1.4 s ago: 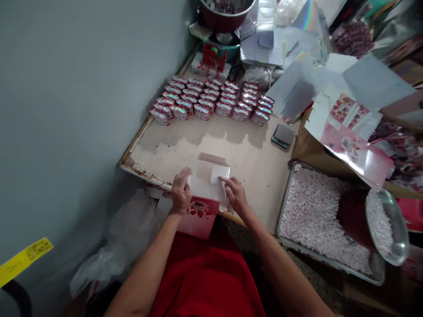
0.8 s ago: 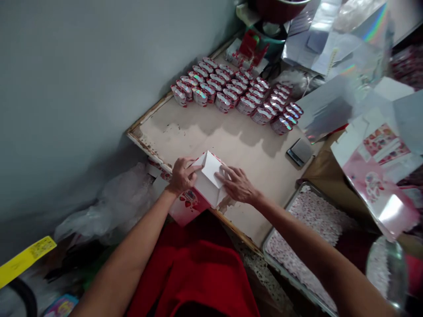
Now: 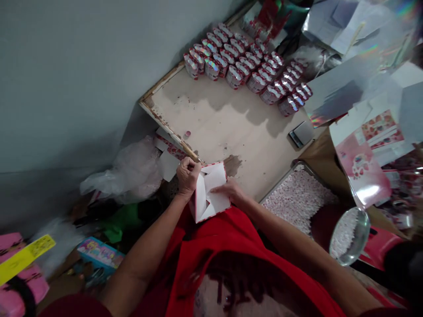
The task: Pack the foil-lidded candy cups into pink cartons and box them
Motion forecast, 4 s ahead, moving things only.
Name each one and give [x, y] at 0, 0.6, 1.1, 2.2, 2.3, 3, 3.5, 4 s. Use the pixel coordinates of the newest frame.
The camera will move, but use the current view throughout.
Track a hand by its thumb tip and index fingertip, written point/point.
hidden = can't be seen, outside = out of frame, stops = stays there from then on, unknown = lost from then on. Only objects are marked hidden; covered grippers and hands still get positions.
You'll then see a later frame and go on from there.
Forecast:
pink strawberry carton: [209, 192] [220, 178] [257, 87] [265, 68] [267, 68] [279, 70] [301, 76] [260, 140]
left hand: [197, 162]/[194, 170] [202, 129]/[192, 140] outside/[248, 24] [254, 54]/[253, 71] [255, 55]/[255, 72] [273, 45]/[266, 60] [279, 65]/[269, 87] [252, 125]/[250, 113]
right hand: [210, 191]/[212, 184] [224, 184]/[217, 168] [251, 123]/[245, 107] [271, 80]/[271, 85] [274, 80]/[274, 86] [285, 71]/[281, 76] [275, 106]/[269, 100] [242, 150]/[245, 139]

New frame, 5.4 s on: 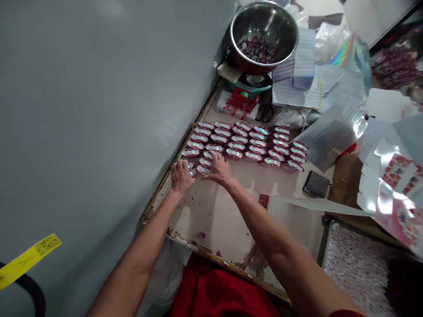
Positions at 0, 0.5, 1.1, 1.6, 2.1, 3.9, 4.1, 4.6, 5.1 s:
bunch of foil candy cups: [190, 169] [194, 194] [186, 198] [300, 218] [284, 196] [280, 191] stops
bunch of foil candy cups: [205, 166] [203, 185] [258, 204] [313, 223] [303, 201] [300, 197] stops
bunch of foil candy cups: [192, 149] [192, 149] [192, 149] [192, 149] [192, 149] [198, 153] [233, 176] [282, 210] [278, 207]
bunch of foil candy cups: hidden hidden [210, 171] [210, 171] [210, 171] [226, 162] [266, 204] [301, 218] [290, 211]
left hand: [193, 172]/[188, 161] [194, 198]/[190, 184] [188, 200]/[180, 188] [294, 225]/[295, 205] [286, 202]/[289, 189] [204, 162]/[192, 151] [241, 187]/[226, 171] [277, 217]/[286, 206] [277, 215]/[281, 202]
right hand: [204, 176]/[209, 151] [209, 191]/[198, 174] [196, 189]/[188, 180] [295, 225]/[308, 210] [293, 205]/[298, 192] [223, 168]/[230, 155] [261, 207]/[274, 189] [298, 227]/[304, 208] [290, 220]/[293, 204]

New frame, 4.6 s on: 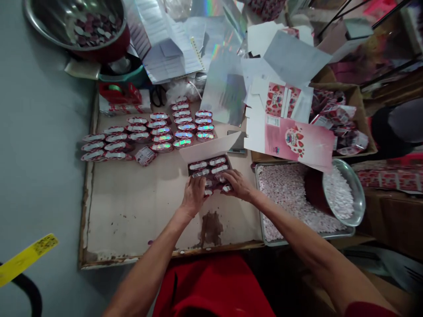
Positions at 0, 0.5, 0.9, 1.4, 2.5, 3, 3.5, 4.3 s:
pink strawberry carton: [210, 174] [210, 174] [210, 175] [222, 194] [220, 199] [220, 199] [216, 198] [216, 202]
bunch of foil candy cups: [199, 168] [199, 168] [199, 169] [213, 185] hidden hidden hidden hidden
bunch of foil candy cups: [218, 165] [218, 165] [218, 164] [233, 187] hidden hidden hidden hidden
bunch of foil candy cups: [204, 186] [202, 184] [203, 185] [211, 202] hidden hidden hidden hidden
bunch of foil candy cups: [224, 182] [220, 180] [220, 180] [230, 203] hidden hidden hidden hidden
left hand: [205, 193]/[206, 180] [207, 191]/[204, 177] [192, 178]/[184, 171] [207, 193]/[201, 181] [204, 188]/[211, 182] [198, 197]/[207, 191] [235, 224]/[235, 215] [212, 207]/[205, 200]
right hand: [220, 193]/[218, 175] [219, 189]/[215, 174] [232, 169]/[230, 161] [242, 201]/[246, 188] [241, 195]/[240, 184] [216, 212]/[214, 193] [218, 208]/[215, 189] [214, 212]/[209, 194]

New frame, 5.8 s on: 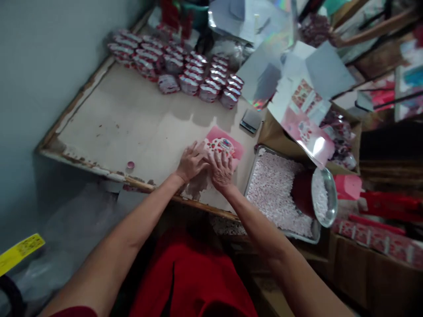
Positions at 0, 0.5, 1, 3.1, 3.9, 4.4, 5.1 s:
pink strawberry carton: [221, 151] [240, 163] outside hidden hidden hidden hidden
pink strawberry carton: [304, 119] [304, 119] [304, 119] [304, 119] [303, 119] [272, 134] [181, 177]
right hand: [211, 168]/[209, 154] [245, 184]/[251, 179] outside [375, 227]/[368, 221] [311, 130]/[308, 126] outside [186, 122]/[185, 127]

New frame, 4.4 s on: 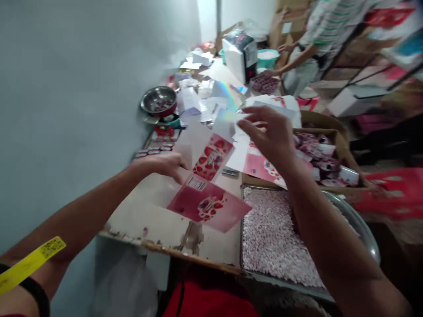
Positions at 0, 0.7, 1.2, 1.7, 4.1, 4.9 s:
pink strawberry carton: [231, 183] [152, 245] [164, 248] [169, 246] [143, 286] [109, 248]
right hand: [234, 126]/[238, 116] [151, 208]/[154, 208] [175, 212]/[184, 203] [191, 226]/[190, 217] [152, 288]/[161, 262] [137, 260]/[145, 248]

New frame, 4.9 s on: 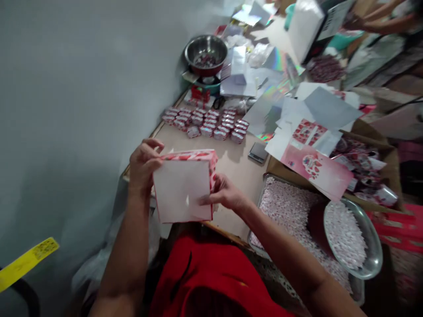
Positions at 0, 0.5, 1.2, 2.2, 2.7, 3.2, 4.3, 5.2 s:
pink strawberry carton: [185, 187] [231, 170] [223, 159] stops
bunch of foil candy cups: [180, 123] [180, 123] [180, 123] [182, 127] [180, 138] [180, 139] [179, 134] [224, 157]
bunch of foil candy cups: [193, 132] [193, 132] [191, 133] [205, 134] [206, 137] [200, 131] [202, 134] [241, 167]
left hand: [163, 161]/[153, 161] [226, 168]/[227, 159] [178, 126]/[182, 119] [184, 129]/[187, 124] [182, 139]/[184, 133] [182, 141]/[183, 134] [181, 133]/[183, 124] [224, 164]/[222, 148]
right hand: [200, 205]/[200, 197] [223, 188]/[218, 177] [193, 134]/[191, 131] [202, 136]/[206, 129] [204, 141]/[211, 136] [201, 129]/[205, 135] [201, 136]/[211, 134] [230, 170]/[245, 159]

